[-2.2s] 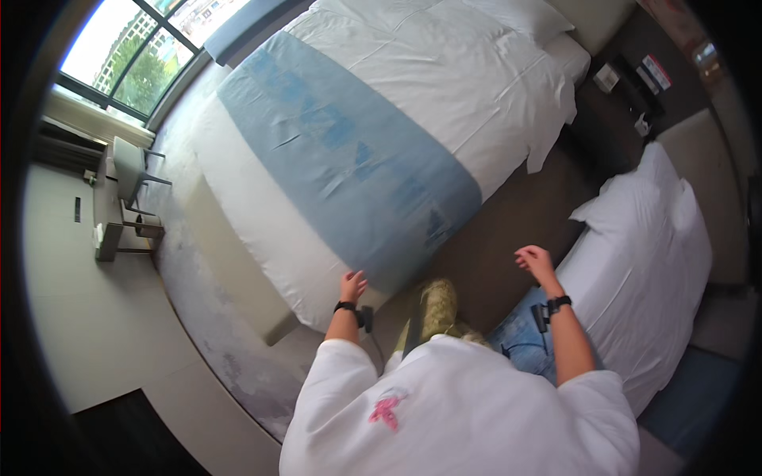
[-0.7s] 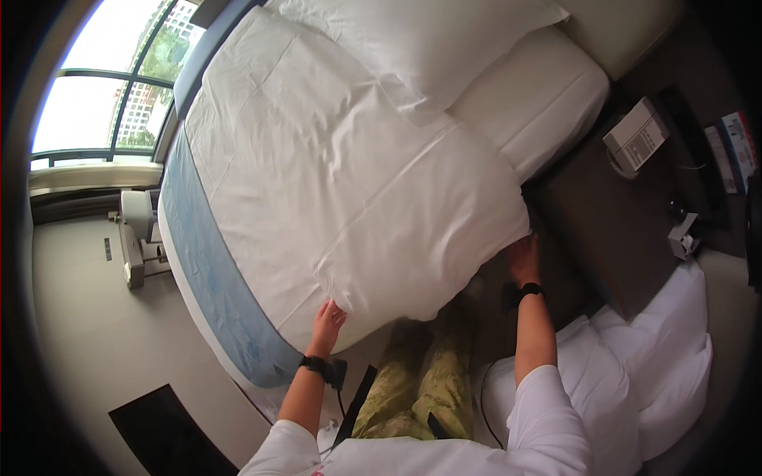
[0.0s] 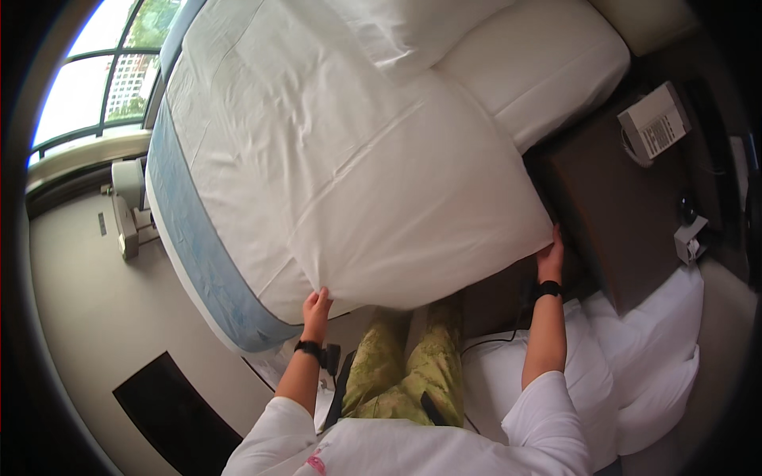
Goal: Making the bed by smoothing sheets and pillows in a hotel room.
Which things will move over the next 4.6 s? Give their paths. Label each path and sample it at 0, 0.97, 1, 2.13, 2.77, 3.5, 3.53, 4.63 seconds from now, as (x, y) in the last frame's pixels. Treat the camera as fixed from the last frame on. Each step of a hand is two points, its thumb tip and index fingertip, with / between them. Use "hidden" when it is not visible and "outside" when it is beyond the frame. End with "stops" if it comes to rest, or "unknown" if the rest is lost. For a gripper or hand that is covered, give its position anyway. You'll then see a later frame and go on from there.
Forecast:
white duvet: (321, 161) (275, 177) (274, 178) (272, 174) (241, 161) (244, 148) (238, 146) (220, 115)
left hand: (324, 288)/(330, 289) (302, 254)/(307, 254) (302, 255)/(306, 256) (291, 206)/(301, 184) (266, 152)/(280, 125) (244, 186)/(255, 171) (239, 185)/(249, 169) (213, 118)/(216, 105)
right hand: (559, 226)/(548, 220) (365, 136)/(357, 127) (387, 117)/(377, 107) (472, 71)/(443, 73) (309, 100)/(296, 108) (423, 30)/(427, 30) (401, 36)/(407, 34) (279, 14)/(279, 12)

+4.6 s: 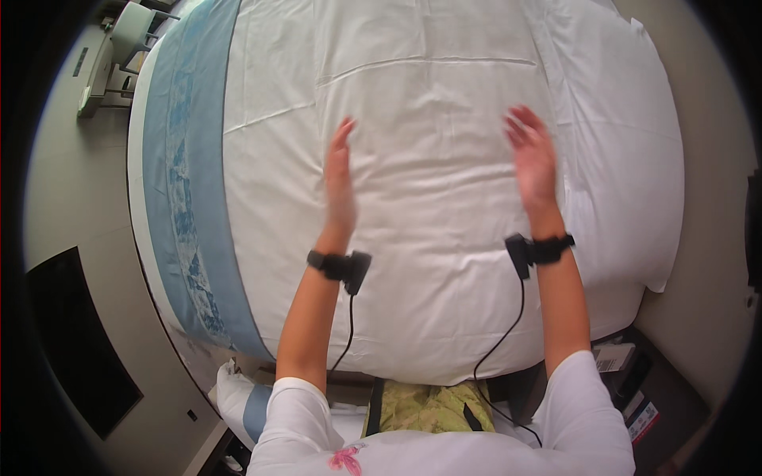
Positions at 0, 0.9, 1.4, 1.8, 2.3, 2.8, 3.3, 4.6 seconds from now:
white duvet: (363, 155) (372, 135) (350, 172) (351, 199) (373, 255) (392, 291) (393, 302) (377, 317)
left hand: (352, 151)/(359, 123) (353, 116)/(337, 93) (334, 273)/(337, 271) (360, 325)/(365, 329) (378, 365)/(378, 359) (392, 389)/(387, 377) (387, 390)/(386, 384) (343, 389)/(346, 384)
right hand: (538, 131)/(529, 110) (542, 75)/(524, 65) (543, 231)/(532, 212) (570, 308)/(570, 297) (555, 341)/(548, 332) (511, 363)/(515, 344) (510, 385)/(504, 373) (520, 411)/(522, 403)

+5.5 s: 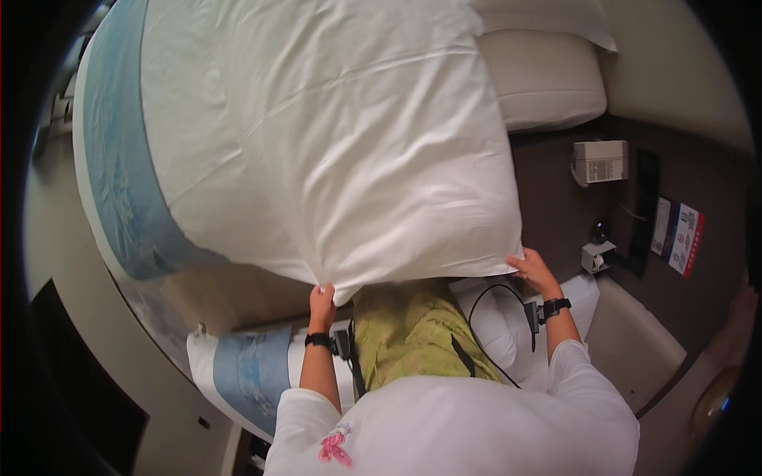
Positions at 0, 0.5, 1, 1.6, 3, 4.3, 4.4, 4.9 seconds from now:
white duvet: (310, 113) (306, 71) (266, 24) (199, 45) stops
left hand: (330, 280)/(332, 277) (309, 272)/(308, 279) (371, 175)/(372, 180) (440, 65)/(447, 71) (323, 199)/(337, 194) (216, 382)/(219, 374) (218, 385)/(220, 378) (160, 363)/(163, 358)
right hand: (506, 257)/(505, 255) (482, 233)/(481, 235) (502, 115)/(501, 107) (444, 43)/(457, 25) (489, 135)/(483, 127) (192, 198)/(197, 199) (153, 226)/(157, 224) (150, 241)/(153, 231)

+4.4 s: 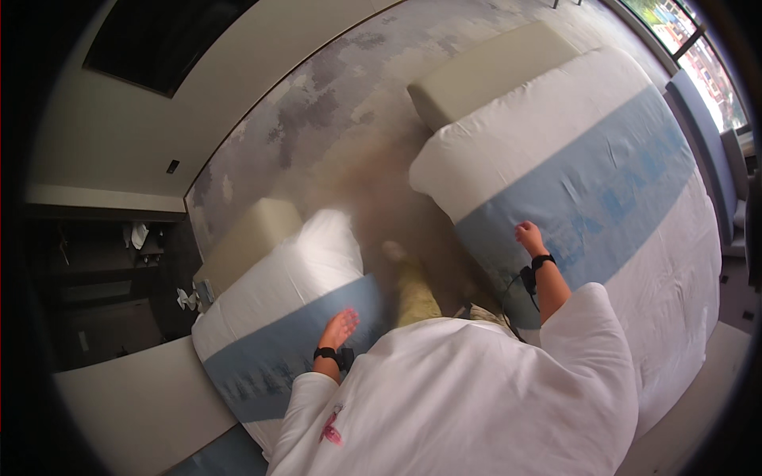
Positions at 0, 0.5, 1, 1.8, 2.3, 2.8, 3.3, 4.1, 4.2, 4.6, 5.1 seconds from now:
white duvet: (613, 220) (613, 220) (613, 220) (613, 220) (613, 220) (613, 220) (613, 220) (630, 70) (632, 59) (618, 62) (610, 70)
left hand: (345, 312)/(351, 309) (304, 183)/(312, 186) (299, 65)/(306, 68) outside outside outside (588, 10)/(587, 15) (605, 45)/(601, 49) (611, 40)/(605, 43) (606, 32)/(605, 41) (591, 43)/(591, 46)
right hand: (520, 230)/(518, 230) (490, 206)/(496, 205) (458, 123)/(460, 126) (445, 117)/(440, 119) (539, 14)/(538, 16) (513, 27)/(509, 29) (568, 34)/(566, 35) (565, 19)/(562, 22) (565, 26)/(558, 29) (582, 46)/(580, 52) (567, 47)/(565, 46)

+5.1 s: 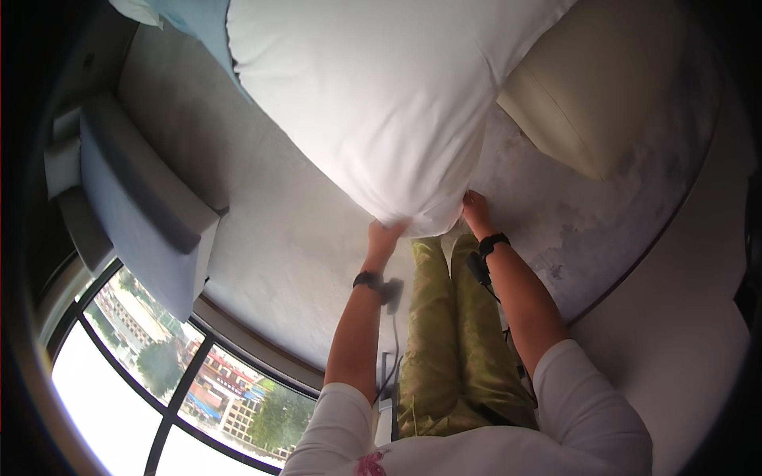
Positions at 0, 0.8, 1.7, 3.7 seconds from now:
white duvet: (387, 77) (394, 32) (383, 23) outside
left hand: (409, 220)/(402, 216) (425, 222)/(424, 213) (417, 193)/(413, 193) (322, 299)/(332, 291)
right hand: (462, 192)/(460, 199) (428, 178)/(427, 158) (463, 150)/(450, 123) (440, 170)/(441, 172)

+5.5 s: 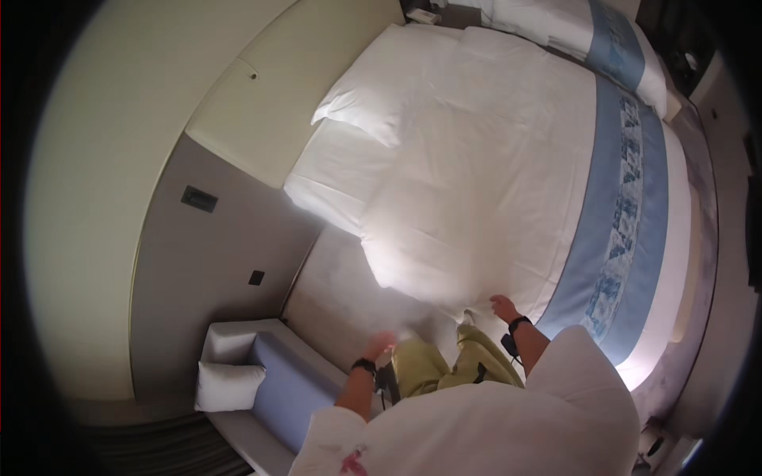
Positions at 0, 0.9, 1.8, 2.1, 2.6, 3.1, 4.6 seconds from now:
white duvet: (512, 184) (463, 229) (445, 265) (439, 273) (446, 254) (447, 241) (480, 219)
left hand: (393, 340)/(397, 337) (374, 266)/(379, 263) (360, 318)/(363, 318) (341, 315)/(340, 314) (343, 327)/(340, 326) (348, 308)/(345, 309) (409, 204)/(435, 216)
right hand: (493, 305)/(492, 303) (453, 322)/(460, 319) (419, 365)/(419, 367) (436, 387)/(431, 395) (442, 383)/(436, 392) (444, 373)/(448, 378) (484, 244)/(469, 228)

